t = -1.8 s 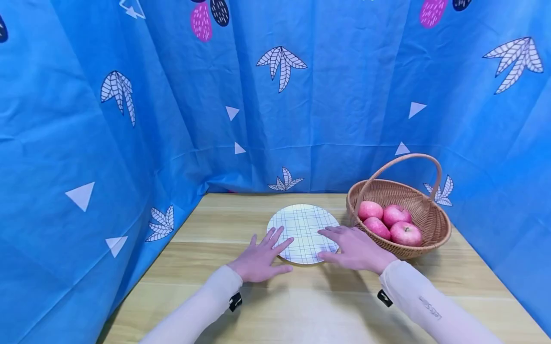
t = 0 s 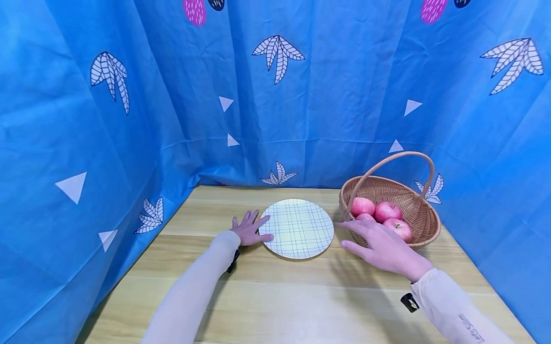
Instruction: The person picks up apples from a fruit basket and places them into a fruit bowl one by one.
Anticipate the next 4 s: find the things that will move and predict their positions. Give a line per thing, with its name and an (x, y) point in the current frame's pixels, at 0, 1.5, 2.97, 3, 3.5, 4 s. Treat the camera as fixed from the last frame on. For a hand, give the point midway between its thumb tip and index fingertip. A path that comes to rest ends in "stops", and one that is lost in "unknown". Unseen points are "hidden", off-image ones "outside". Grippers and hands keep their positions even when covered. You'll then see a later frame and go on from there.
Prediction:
right hand: (338, 234) (373, 208) (384, 189) (384, 188) (387, 186) (392, 188)

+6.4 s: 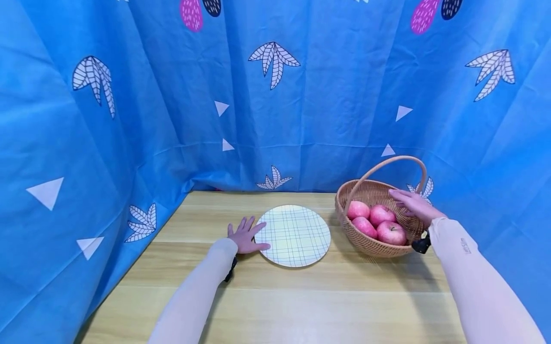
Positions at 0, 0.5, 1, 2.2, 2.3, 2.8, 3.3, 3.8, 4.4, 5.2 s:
right hand: (389, 191) (385, 193) (383, 198) (381, 211) (380, 212) (378, 215) (376, 216) (377, 216) (379, 215) (379, 208)

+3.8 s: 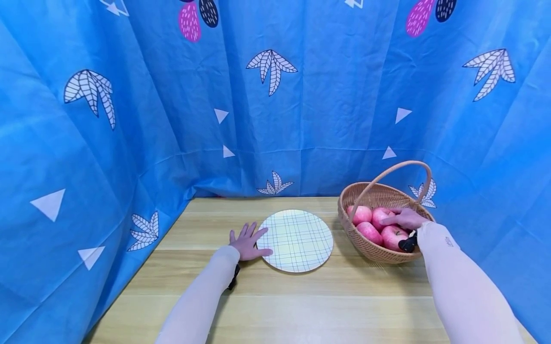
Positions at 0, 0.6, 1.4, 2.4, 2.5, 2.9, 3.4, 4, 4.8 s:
red apple: (384, 219) (386, 217) (386, 212) (391, 206) (392, 205) (392, 200) (398, 199) (402, 202) (407, 204)
right hand: (379, 218) (381, 217) (381, 211) (388, 200) (389, 199) (389, 195) (395, 195) (401, 198) (407, 199)

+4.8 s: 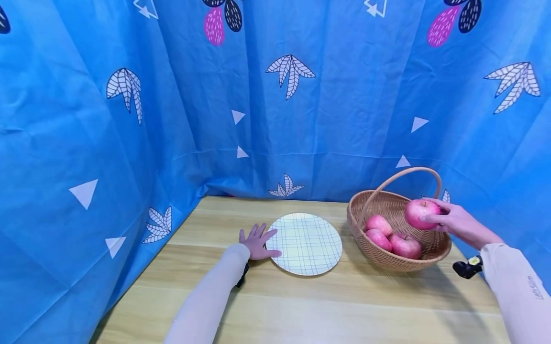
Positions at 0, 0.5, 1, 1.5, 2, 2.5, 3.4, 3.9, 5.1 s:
red apple: (421, 214) (420, 214) (414, 215) (406, 216) (393, 219) (377, 220) (349, 220) (340, 220) (320, 222)
right hand: (421, 209) (419, 209) (412, 211) (403, 212) (389, 214) (373, 216) (344, 217) (334, 218) (314, 218)

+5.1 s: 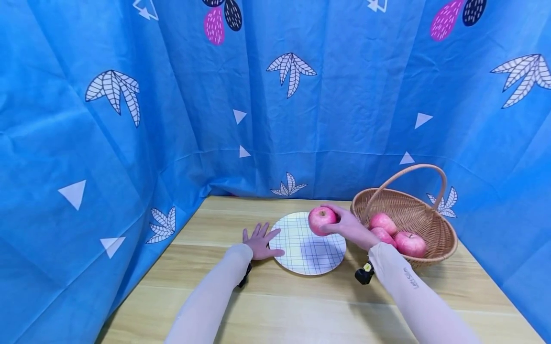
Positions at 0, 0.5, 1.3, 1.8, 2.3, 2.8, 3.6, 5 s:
red apple: (323, 221) (319, 222) (314, 221) (309, 223) (302, 224) (299, 223) stops
right hand: (316, 217) (312, 218) (310, 216) (303, 219) (298, 220) (294, 220) stops

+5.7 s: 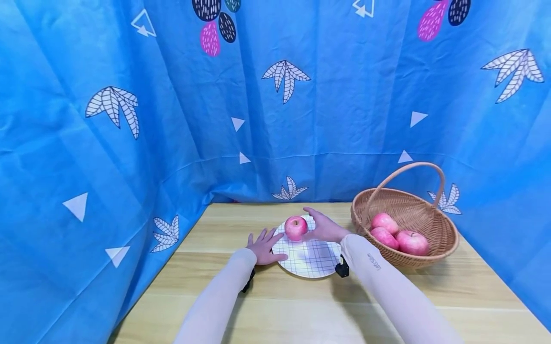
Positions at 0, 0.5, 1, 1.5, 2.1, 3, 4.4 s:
right hand: (299, 223) (305, 223) (314, 225) (325, 226) (340, 227) (364, 226) (390, 212)

